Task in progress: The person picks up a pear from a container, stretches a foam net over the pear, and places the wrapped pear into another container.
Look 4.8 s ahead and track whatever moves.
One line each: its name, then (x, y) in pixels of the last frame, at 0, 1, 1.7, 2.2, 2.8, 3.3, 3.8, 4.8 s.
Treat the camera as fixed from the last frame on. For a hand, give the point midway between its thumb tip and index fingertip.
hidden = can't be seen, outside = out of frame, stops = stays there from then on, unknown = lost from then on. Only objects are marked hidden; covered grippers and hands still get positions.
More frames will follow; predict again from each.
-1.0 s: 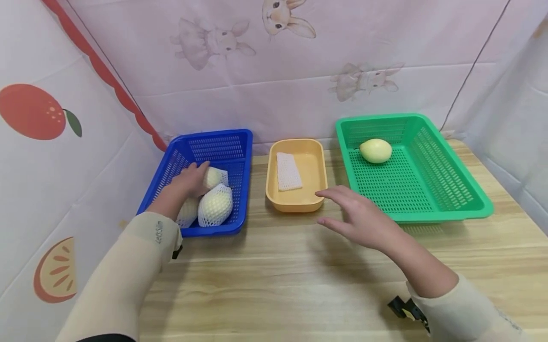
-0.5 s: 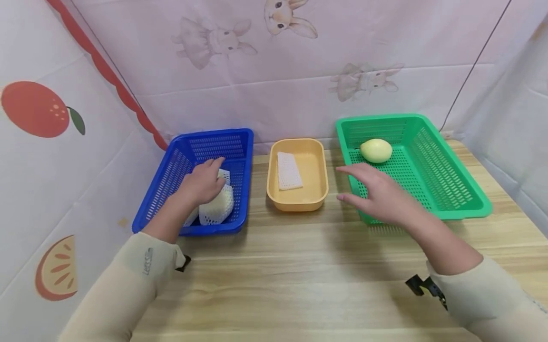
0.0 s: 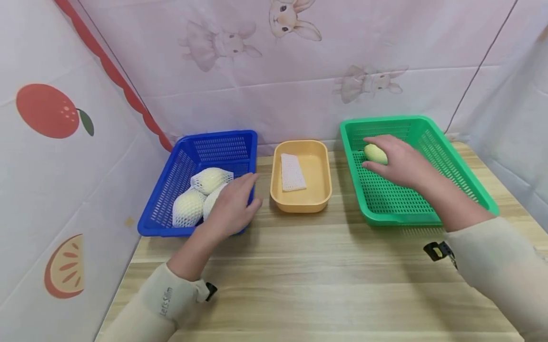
yellow pear: (377, 154) (376, 152) (379, 150) (377, 150) (382, 153) (375, 145) (358, 147) (327, 176)
left hand: (256, 185) (307, 209) (309, 214) (310, 215) (309, 216) (311, 206) (321, 191) (312, 176)
right hand: (359, 153) (364, 157) (373, 138) (367, 146) (371, 153) (362, 146) (345, 150) (313, 175)

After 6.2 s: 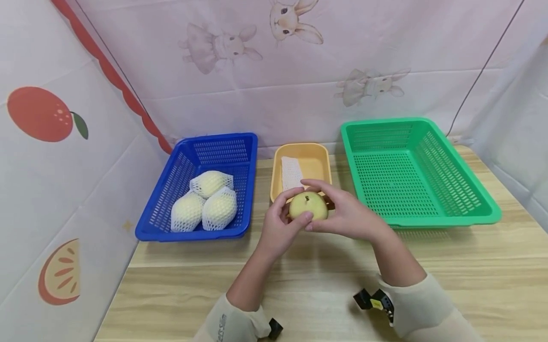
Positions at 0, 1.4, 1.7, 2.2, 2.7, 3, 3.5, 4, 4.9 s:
yellow pear: (308, 208) (307, 224) (310, 227) (306, 234) (306, 240) stops
left hand: (304, 200) (309, 215) (309, 218) (310, 228) (309, 236) (307, 238) stops
right hand: (298, 203) (306, 215) (306, 216) (304, 227) (301, 233) (300, 236) stops

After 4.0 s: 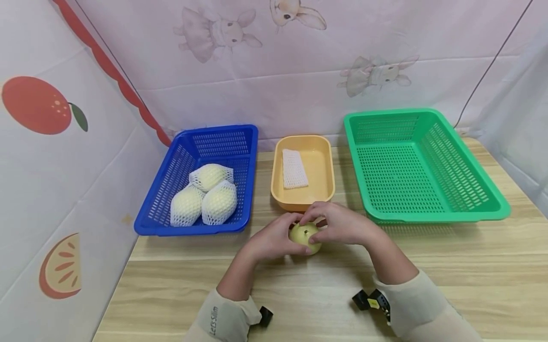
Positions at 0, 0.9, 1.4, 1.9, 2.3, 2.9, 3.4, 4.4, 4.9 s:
white foam net sleeve: (295, 169) (295, 169) (295, 169) (295, 169) (292, 170) (297, 175) (300, 176) (305, 172) (304, 186)
left hand: (307, 235) (308, 235) (307, 237) (306, 238) (308, 239) (307, 238) (306, 234) (289, 204) (289, 192)
right hand: (301, 235) (302, 235) (291, 192) (281, 167) (293, 179) (301, 175) (301, 168) (313, 178) (313, 192)

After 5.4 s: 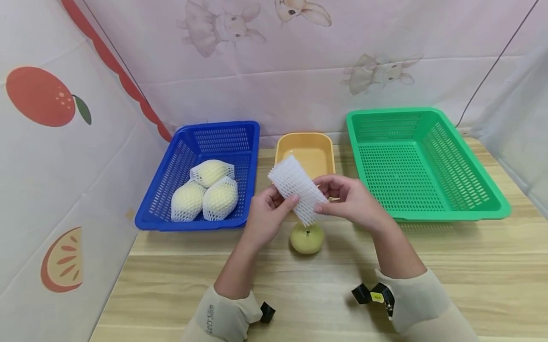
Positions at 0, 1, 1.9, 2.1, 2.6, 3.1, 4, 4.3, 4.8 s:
white foam net sleeve: (299, 191) (305, 196) (309, 210) (310, 213) (310, 221) (305, 225) stops
left hand: (293, 190) (294, 195) (298, 209) (298, 211) (304, 221) (305, 228) stops
right hand: (310, 196) (311, 199) (311, 219) (311, 222) (311, 224) (310, 227) stops

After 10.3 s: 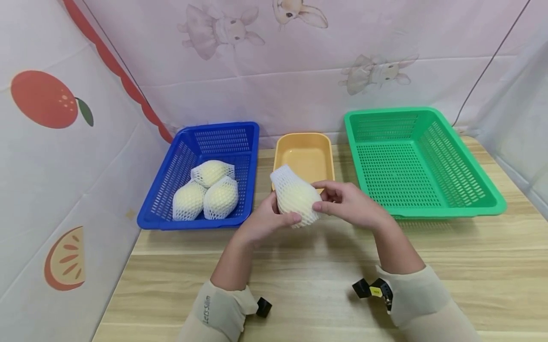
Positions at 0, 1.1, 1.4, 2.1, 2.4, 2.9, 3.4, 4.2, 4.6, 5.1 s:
yellow pear: (299, 200) (296, 199) (297, 196) (299, 193) (303, 193) (310, 185) (311, 188) (303, 183) (298, 187) (296, 185)
white foam net sleeve: (296, 196) (294, 194) (295, 192) (297, 189) (302, 188) (310, 184) (310, 186) (302, 182) (297, 185) (296, 184)
left hand: (298, 201) (294, 189) (294, 189) (295, 190) (299, 192) (290, 186) (292, 194) (283, 180) stops
right hand: (307, 199) (299, 197) (298, 195) (306, 192) (303, 189) (313, 181) (310, 188) (305, 184) (301, 187) (301, 185)

